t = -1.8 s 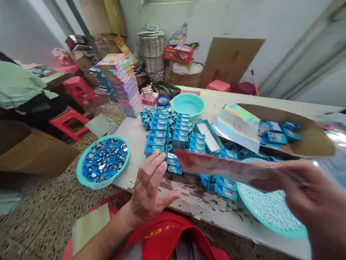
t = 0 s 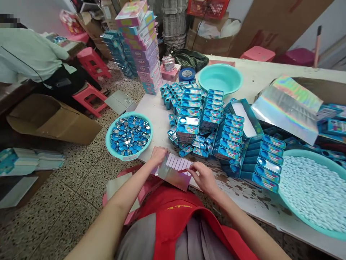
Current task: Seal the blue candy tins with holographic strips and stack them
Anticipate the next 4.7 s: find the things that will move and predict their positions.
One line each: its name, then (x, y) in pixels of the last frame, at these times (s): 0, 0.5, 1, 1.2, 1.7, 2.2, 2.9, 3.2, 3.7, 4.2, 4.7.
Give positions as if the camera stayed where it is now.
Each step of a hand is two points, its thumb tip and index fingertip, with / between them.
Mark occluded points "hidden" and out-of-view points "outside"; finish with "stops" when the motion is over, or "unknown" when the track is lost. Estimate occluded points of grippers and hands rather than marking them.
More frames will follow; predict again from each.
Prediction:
holographic sticker sheet: (174, 172) (155, 161) (160, 150) (160, 150) (160, 150) (160, 150) (160, 150) (160, 150) (160, 150) (167, 159) (166, 166)
single blue candy tin: hidden (185, 151) (195, 162) (202, 161) hidden hidden hidden hidden hidden hidden hidden
holographic strip: (185, 170) (184, 159) (227, 165) (224, 163) (211, 152) (177, 126) (175, 126) (177, 125) (181, 125) stops
left hand: (165, 152)/(166, 154) (175, 153)/(175, 149) (187, 164)/(190, 159) (196, 164)/(199, 158) (209, 156)/(210, 150) (172, 122)/(175, 122) (173, 125)/(174, 131) (175, 123)/(174, 130) (178, 135)/(176, 123) (163, 147)/(167, 146) (163, 150)/(166, 148)
right hand: (189, 169)/(190, 172) (192, 159)/(195, 165) (236, 172)/(239, 177) (235, 170)/(238, 175) (216, 153)/(219, 159) (189, 128)/(193, 134) (185, 128)/(190, 135) (186, 126)/(190, 132) (189, 124)/(199, 124) (176, 160)/(176, 160) (166, 154)/(165, 149)

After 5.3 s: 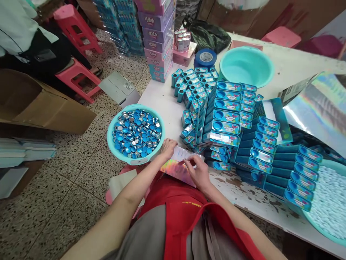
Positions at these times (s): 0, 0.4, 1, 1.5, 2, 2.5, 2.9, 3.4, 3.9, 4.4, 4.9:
holographic sticker sheet: (179, 165) (188, 167) (188, 167) (188, 167) (179, 166) (180, 167) (186, 165) (192, 165) (192, 165) (186, 166) (182, 166)
holographic strip: (183, 161) (203, 157) (221, 123) (224, 124) stops
holographic strip: hidden hidden hidden hidden hidden hidden (190, 160) (226, 123) (226, 113) stops
left hand: (175, 145)/(178, 146) (200, 158)/(199, 162) (211, 120)/(210, 118) (201, 141)/(199, 126) (171, 149)/(171, 147) (172, 148)/(175, 145) (183, 150)/(188, 144) (213, 120)/(203, 130) (205, 112)/(203, 120) (177, 143)/(179, 133) (170, 148)/(172, 146)
right hand: (184, 159)/(186, 163) (211, 156)/(213, 160) (229, 123)/(229, 128) (235, 122)/(238, 124) (183, 163)/(181, 158) (177, 157)/(177, 154) (196, 165)/(198, 169) (224, 125)/(228, 135) (228, 109)/(238, 111) (251, 126)/(253, 127) (177, 155)/(176, 147)

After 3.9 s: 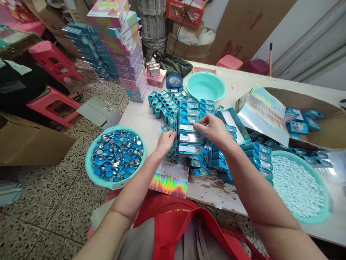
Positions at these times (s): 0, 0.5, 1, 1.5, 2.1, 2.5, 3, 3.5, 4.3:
holographic strip: hidden hidden hidden (162, 172) (181, 148) (184, 117) (187, 119) stops
left hand: (176, 128)/(177, 134) (159, 158)/(161, 148) (155, 164)/(157, 161) (153, 164)/(157, 159) (177, 147)/(179, 146) (177, 115)/(180, 113) (175, 135)/(178, 127) (155, 163)/(157, 156) (155, 165)/(158, 161)
right hand: (191, 124)/(200, 124) (209, 136)/(212, 136) (161, 170)/(159, 162) (164, 172)/(166, 174) (189, 146)/(191, 150) (190, 116)/(193, 118) (191, 115)/(200, 112) (177, 182)/(177, 179) (160, 172)/(155, 165)

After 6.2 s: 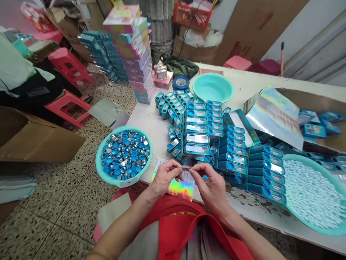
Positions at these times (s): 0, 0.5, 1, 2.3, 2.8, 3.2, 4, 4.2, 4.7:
holographic sticker sheet: (176, 183) (176, 183) (176, 183) (176, 187) (173, 197) (171, 197) (175, 190) (176, 192) (171, 191)
holographic strip: (185, 168) (192, 110) (193, 114) (197, 113) stops
left hand: (182, 169)/(182, 167) (186, 110)/(186, 105) (184, 114)/(183, 112) (150, 185)/(150, 187) (188, 190)/(187, 185) (185, 187)/(184, 185) (158, 189)/(154, 186) (160, 190)/(151, 180) (154, 194)/(152, 187)
right hand: (192, 168)/(192, 171) (199, 109)/(199, 112) (197, 110)/(205, 109) (195, 183)/(200, 185) (191, 182)/(197, 179) (187, 183)/(191, 178) (192, 182)/(196, 182) (191, 182)/(196, 179) (189, 186)/(190, 179)

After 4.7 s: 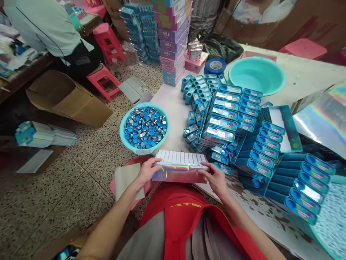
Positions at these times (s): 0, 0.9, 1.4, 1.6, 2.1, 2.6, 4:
holographic sticker sheet: (180, 167) (186, 177) (179, 174) (180, 172) (185, 166) (184, 164) (188, 160)
left hand: (163, 167)/(163, 161) (173, 162)/(173, 157) (163, 158)/(162, 161) (153, 158)/(158, 159) (198, 154)/(196, 158) (199, 151)/(195, 154) (212, 154)/(211, 138)
right hand: (199, 169)/(200, 165) (203, 164)/(203, 167) (200, 165)/(197, 165) (204, 164)/(200, 163) (206, 157)/(203, 152) (203, 165)/(202, 154) (233, 160)/(234, 164)

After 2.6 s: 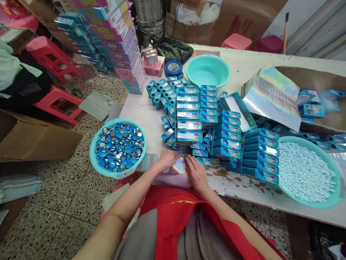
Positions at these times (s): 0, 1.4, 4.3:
holographic sticker sheet: (172, 170) (175, 164) (175, 164)
pack of blue candy tins: (188, 114) (188, 114) (127, 104)
left hand: (181, 154)/(178, 159) (186, 161)/(183, 145) unknown
right hand: (187, 167)/(184, 157) (206, 160)/(207, 163) (124, 94)/(130, 92)

